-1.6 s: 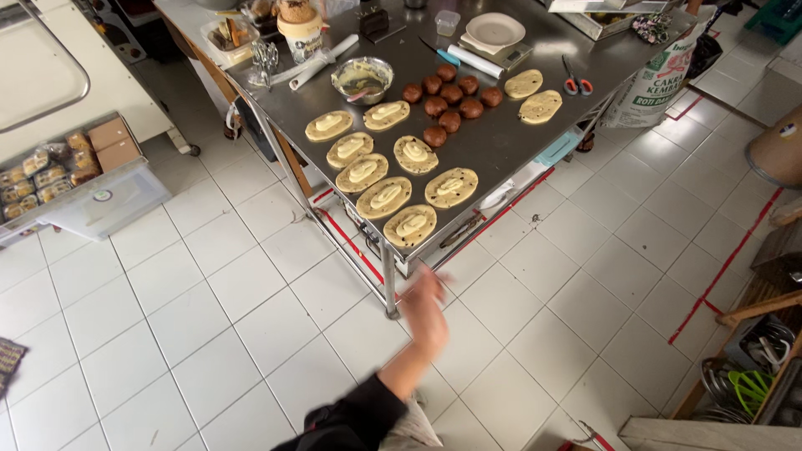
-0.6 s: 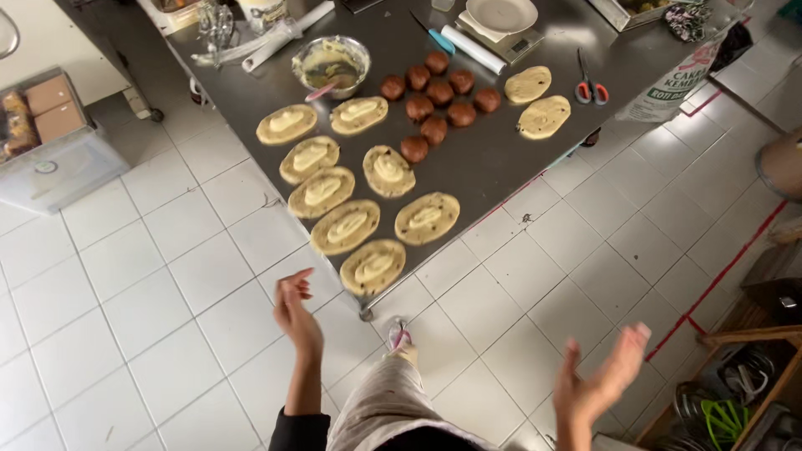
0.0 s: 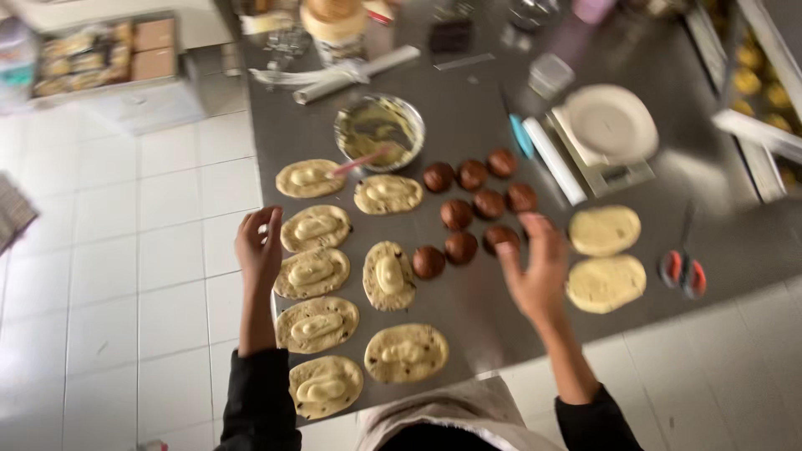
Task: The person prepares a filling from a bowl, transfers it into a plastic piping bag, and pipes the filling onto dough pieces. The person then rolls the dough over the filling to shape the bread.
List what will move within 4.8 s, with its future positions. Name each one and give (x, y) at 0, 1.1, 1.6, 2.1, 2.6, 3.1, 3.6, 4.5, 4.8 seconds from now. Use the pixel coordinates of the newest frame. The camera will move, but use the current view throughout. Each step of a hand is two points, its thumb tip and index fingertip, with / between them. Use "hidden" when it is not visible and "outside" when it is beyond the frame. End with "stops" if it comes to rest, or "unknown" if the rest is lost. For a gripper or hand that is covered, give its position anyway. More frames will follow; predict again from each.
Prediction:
round metal bowl: (380, 134) (380, 134) (389, 133) (488, 182) (535, 292) (580, 314) stops
pink spatula: (360, 162) (360, 162) (370, 169) (463, 225) (535, 332) (601, 362) stops
clear plastic piping bag: (313, 76) outside (279, 231) (332, 308) (491, 269) (540, 251) (505, 263) (487, 298) (495, 297)
left hand: (279, 214)/(279, 212) (295, 44)/(295, 40) (280, 244)/(277, 225) (361, 320)/(360, 319) (498, 302)/(489, 294) (498, 298)/(493, 288) (468, 314)/(468, 302) (487, 309)/(470, 303) (518, 312)/(487, 298)
right hand: (498, 249)/(519, 221) (427, 156)/(434, 160) (425, 149)/(425, 153) (525, 202)/(514, 194) (572, 275)/(564, 268) (586, 244)/(576, 246) (564, 228)/(552, 233) (550, 317)/(543, 323) (545, 311)/(542, 317)

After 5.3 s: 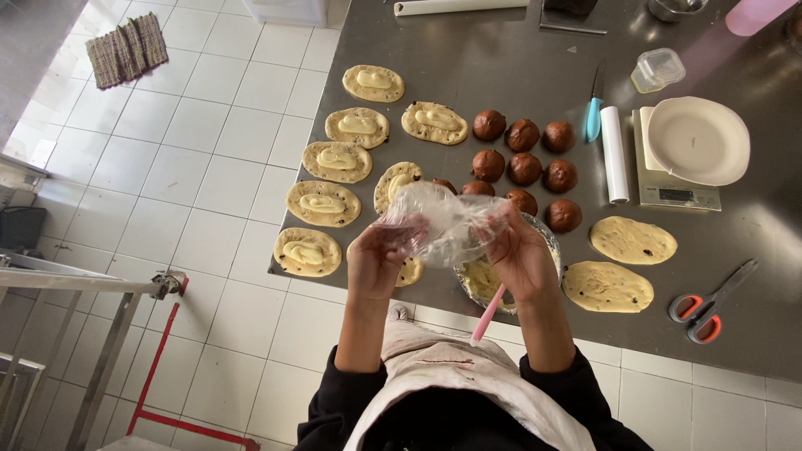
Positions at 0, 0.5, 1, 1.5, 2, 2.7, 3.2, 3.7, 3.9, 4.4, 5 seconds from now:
round metal bowl: (506, 263) (506, 263) (506, 263) (506, 263) (516, 271) (517, 276) (510, 267) (513, 263) (513, 263) (513, 265) (519, 268)
pink spatula: (494, 303) (494, 303) (494, 303) (521, 292) (539, 252) (563, 280) (564, 263) (545, 247) (540, 263) (552, 274) (577, 291)
clear plastic piping bag: (446, 225) (437, 241) (411, 221) (410, 230) stops
left hand: (381, 223)/(398, 220) (370, 238)/(387, 215) (351, 231)/(385, 197) (426, 240)/(420, 223) (482, 227)/(480, 231) (469, 268)/(472, 253) (460, 266)/(463, 257) (465, 263)/(472, 251) (463, 264)/(476, 236) (466, 266)/(473, 255) (472, 274)/(473, 274)
right hand: (515, 208)/(500, 208) (507, 203)/(504, 208) (506, 239)/(513, 240) (525, 334)/(537, 314) (545, 257)/(527, 240) (606, 321)/(581, 291) (579, 292)/(568, 270) (549, 263)/(536, 259) (558, 266)/(539, 259) (563, 278)/(550, 273) (596, 331)/(585, 294)

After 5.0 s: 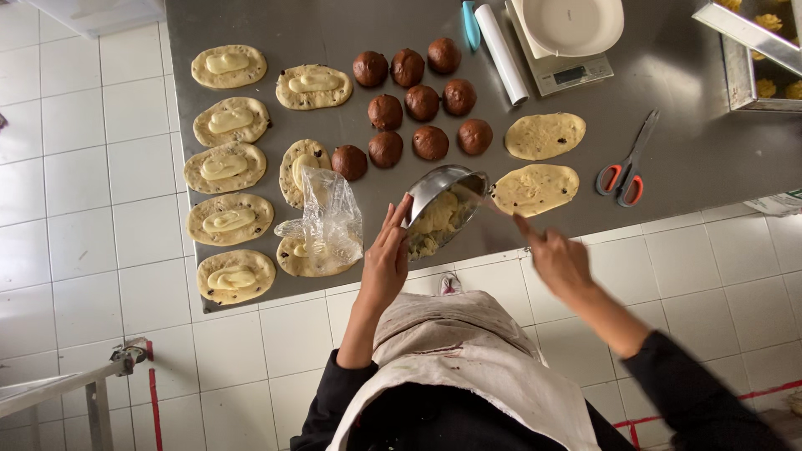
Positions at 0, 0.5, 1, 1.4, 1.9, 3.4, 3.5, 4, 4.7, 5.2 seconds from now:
round metal bowl: (444, 213) (439, 198) (439, 198) (429, 193) (440, 205) (421, 200) (416, 198) (428, 196) stops
pink spatula: (504, 212) (472, 225) (458, 230) (468, 265) (446, 221) (459, 248) (468, 241) (475, 214) (466, 212) (464, 187)
clear plastic piping bag: (328, 218) (328, 218) (328, 218) (328, 218) (328, 218) (328, 218) (328, 218) (328, 218) (314, 224) (373, 256)
left hand: (403, 236)/(404, 236) (402, 231)/(400, 226) (397, 223)/(392, 227) (394, 218)/(378, 181) (398, 232)/(400, 234) (386, 225)/(384, 215) (383, 225)/(380, 213) (287, 245)/(283, 207) (306, 245)/(314, 209) (400, 262)/(393, 253)
right hand: (536, 238)/(515, 209) (504, 243)/(486, 227) (490, 245)/(472, 236) (505, 289)/(482, 268) (478, 229)/(460, 219) (482, 254)/(465, 246) (489, 249)/(473, 242) (511, 228)/(496, 221) (505, 224)/(499, 219) (500, 190)/(501, 183)

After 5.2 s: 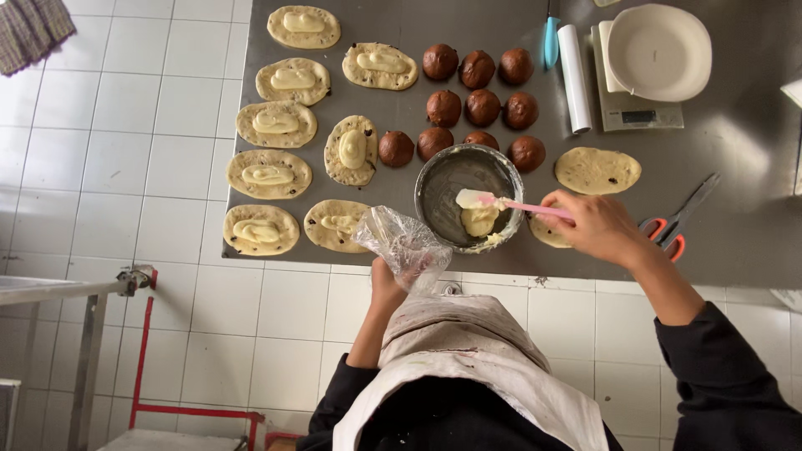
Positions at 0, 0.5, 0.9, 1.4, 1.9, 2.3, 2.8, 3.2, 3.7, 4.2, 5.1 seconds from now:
round metal bowl: (469, 198) (469, 198) (469, 198) (469, 198) (469, 198) (469, 198) (469, 198) (469, 198) (469, 198) (478, 206) (504, 216)
pink spatula: (511, 204) (519, 206) (510, 240) (532, 199) (508, 220) (549, 192) (513, 205) (544, 196) (558, 207) (574, 209) (498, 279)
clear plastic piping bag: (403, 248) (415, 240) (419, 250) (436, 237) (459, 260) (451, 270) (437, 265) (402, 215) (398, 207) stops
left hand: (427, 261)/(421, 250) (442, 247)/(435, 240) (443, 261)/(436, 249) (448, 280)/(443, 217) (428, 296)/(469, 220) (440, 291)/(470, 228) (447, 259)/(460, 231) (403, 216)/(391, 178) (419, 246)/(416, 240) (443, 228)/(432, 206) (471, 264)/(474, 268)
right hand: (547, 216)/(550, 209) (545, 198)/(535, 204) (533, 242)/(525, 241) (567, 201)/(557, 199) (545, 217)/(528, 209) (599, 184)/(598, 170) (562, 196)/(568, 190) (570, 217)/(569, 207) (584, 237)/(578, 231) (605, 231)/(600, 227) (520, 306)/(511, 289)

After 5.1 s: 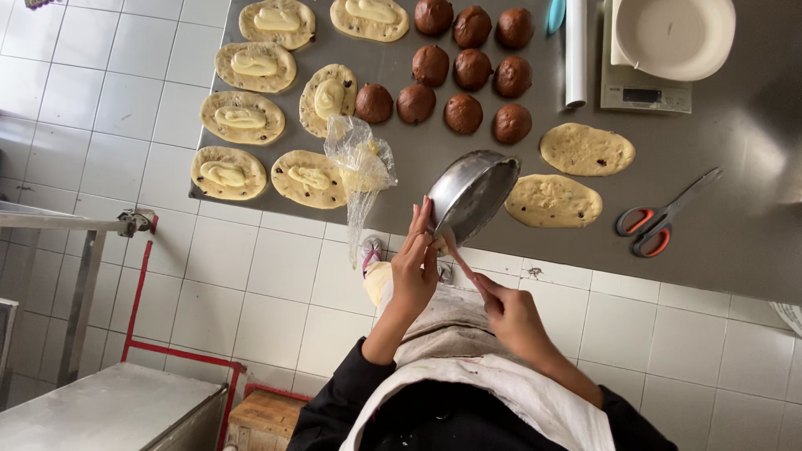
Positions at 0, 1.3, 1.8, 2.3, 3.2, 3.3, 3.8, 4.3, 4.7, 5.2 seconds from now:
round metal bowl: (472, 200) (429, 194) (432, 197) (433, 196) (471, 198) (468, 201) (482, 201) (480, 205) (481, 205) (472, 200)
pink spatula: (464, 266) (491, 264) (485, 229) (534, 218) (489, 216) (511, 195) (489, 217) (491, 266) (499, 255) (473, 254)
left hand: (430, 245)/(431, 249) (410, 238)/(379, 214) (406, 237)/(404, 242) (406, 237)/(379, 209) (420, 224)/(415, 228) (421, 225)/(414, 229) (423, 224)/(421, 225) (433, 242)/(434, 241) (438, 245)/(437, 247) (429, 234)/(427, 240)
right hand: (482, 295)/(476, 277) (505, 303)/(505, 279) (503, 264)/(500, 247) (560, 258)/(556, 237) (534, 222)/(522, 215) (540, 215)/(525, 204) (530, 218)/(510, 210) (516, 305)/(512, 277) (521, 290)/(508, 279) (500, 288)/(486, 275)

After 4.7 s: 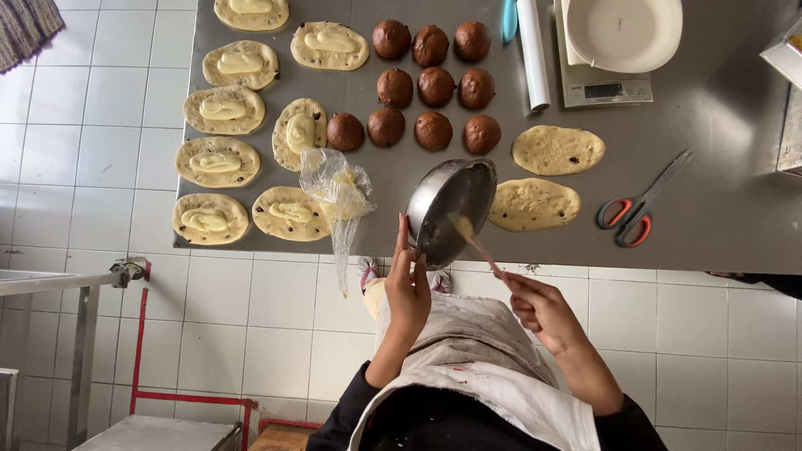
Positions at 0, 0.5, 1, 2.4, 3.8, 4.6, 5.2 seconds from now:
round metal bowl: (452, 213) (443, 210) (429, 198) (425, 191) (379, 117) outside outside
pink spatula: (485, 254) (459, 257) (500, 256) (487, 273) (499, 232) (422, 190) (364, 189)
clear plastic piping bag: (337, 198) (337, 198) (337, 198) (337, 198) (337, 198) (337, 198) (321, 203)
left hand: (420, 255)/(419, 258) (410, 246)/(409, 252) (405, 239)/(383, 214) (399, 237)/(371, 211) (336, 158)/(330, 146) (301, 125)/(302, 130) (306, 226)/(305, 221)
right hand: (511, 287)/(497, 277) (490, 287)/(474, 277) (518, 290)/(515, 274) (518, 306)/(513, 290) (536, 270)/(516, 256) (446, 220)/(442, 207) (391, 195)/(380, 185)

